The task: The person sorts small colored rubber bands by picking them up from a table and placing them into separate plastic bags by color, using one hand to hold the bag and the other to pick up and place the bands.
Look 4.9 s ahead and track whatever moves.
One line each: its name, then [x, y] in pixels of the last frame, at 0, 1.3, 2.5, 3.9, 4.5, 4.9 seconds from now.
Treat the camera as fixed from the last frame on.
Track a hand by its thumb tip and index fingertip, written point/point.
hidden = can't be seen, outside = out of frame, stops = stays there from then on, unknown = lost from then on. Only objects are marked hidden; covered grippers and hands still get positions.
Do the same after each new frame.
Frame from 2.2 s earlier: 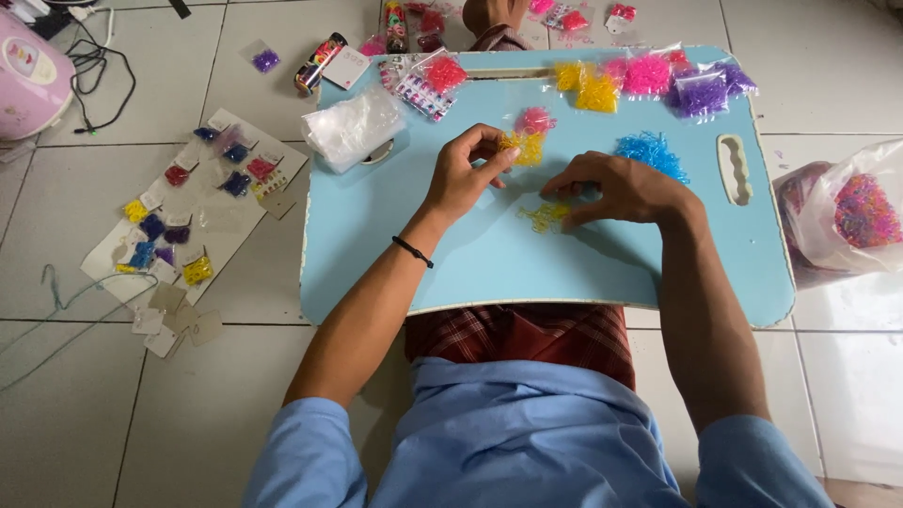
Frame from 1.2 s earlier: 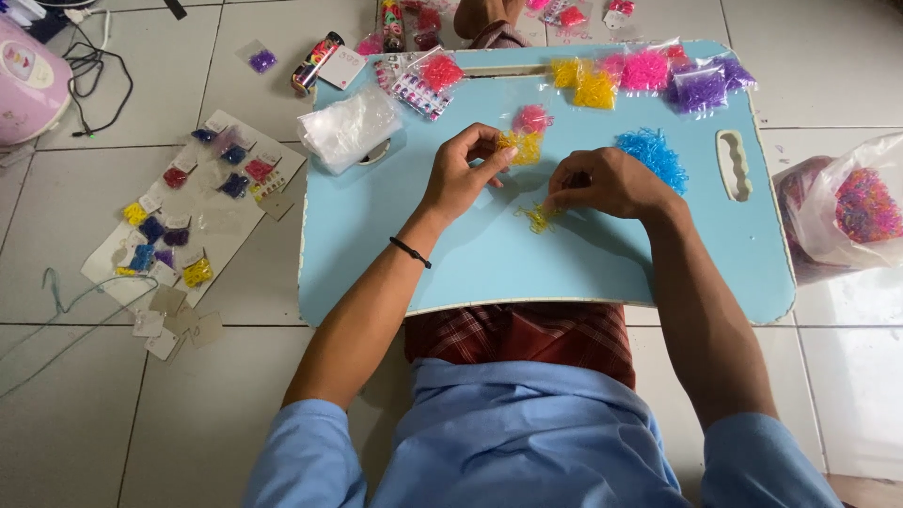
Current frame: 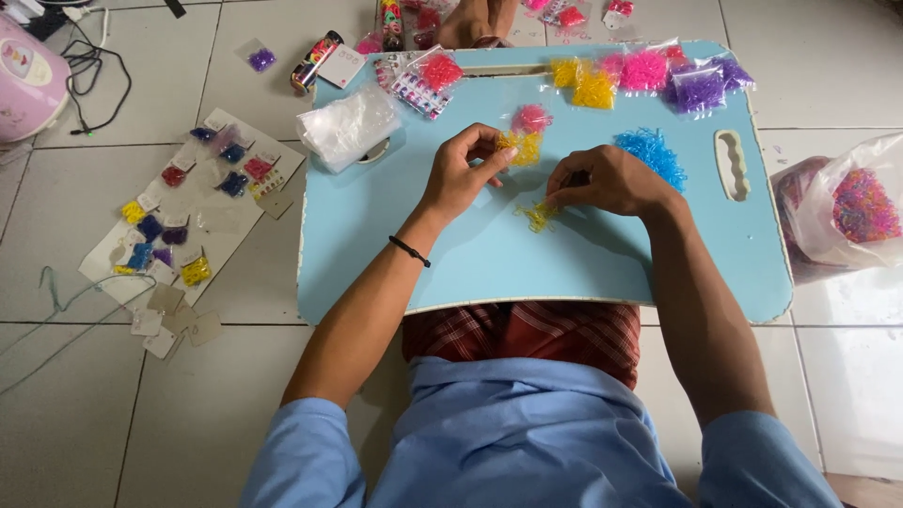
small plastic bag of yellow rubber bands: [522, 147] [520, 148] [520, 147] [523, 151] [540, 179] [541, 181]
left hand: [513, 150]/[506, 145] [513, 152]/[506, 147] [512, 152]/[504, 145] [515, 153]/[507, 150] [530, 185]/[526, 171] [530, 189]/[526, 172]
right hand: [554, 207]/[554, 195] [555, 202]/[552, 195] [553, 188]/[551, 177] [561, 169]/[556, 160] [594, 122]/[607, 104] [595, 119]/[601, 108]

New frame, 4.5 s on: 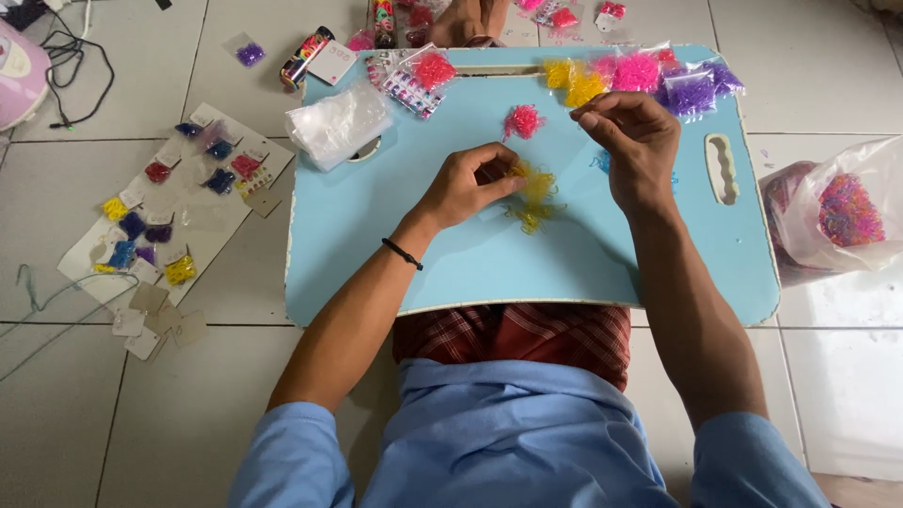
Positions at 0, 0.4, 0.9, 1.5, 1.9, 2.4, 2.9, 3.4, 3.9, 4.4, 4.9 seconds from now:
small plastic bag of yellow rubber bands: [532, 181] [533, 184] [533, 183] [530, 175] [514, 147] [512, 143] [515, 148] [516, 149] [516, 150] [519, 153] [530, 179]
left hand: [522, 187]/[518, 173] [522, 191]/[518, 174] [523, 190]/[518, 176] [518, 180]/[515, 167] [504, 152]/[497, 145] [503, 147]/[495, 140] [505, 151]/[497, 144] [506, 152]/[498, 145] [506, 152]/[498, 146] [506, 155]/[500, 148] [519, 187]/[516, 173]
right hand: [586, 126]/[599, 108] [586, 122]/[592, 111] [585, 124]/[575, 131] [604, 109]/[587, 108] [541, 174]/[533, 172] [546, 193]/[539, 174] [540, 213]/[537, 201] [550, 203]/[537, 190] [550, 201]/[540, 190] [551, 182]/[547, 170] [594, 125]/[604, 110]

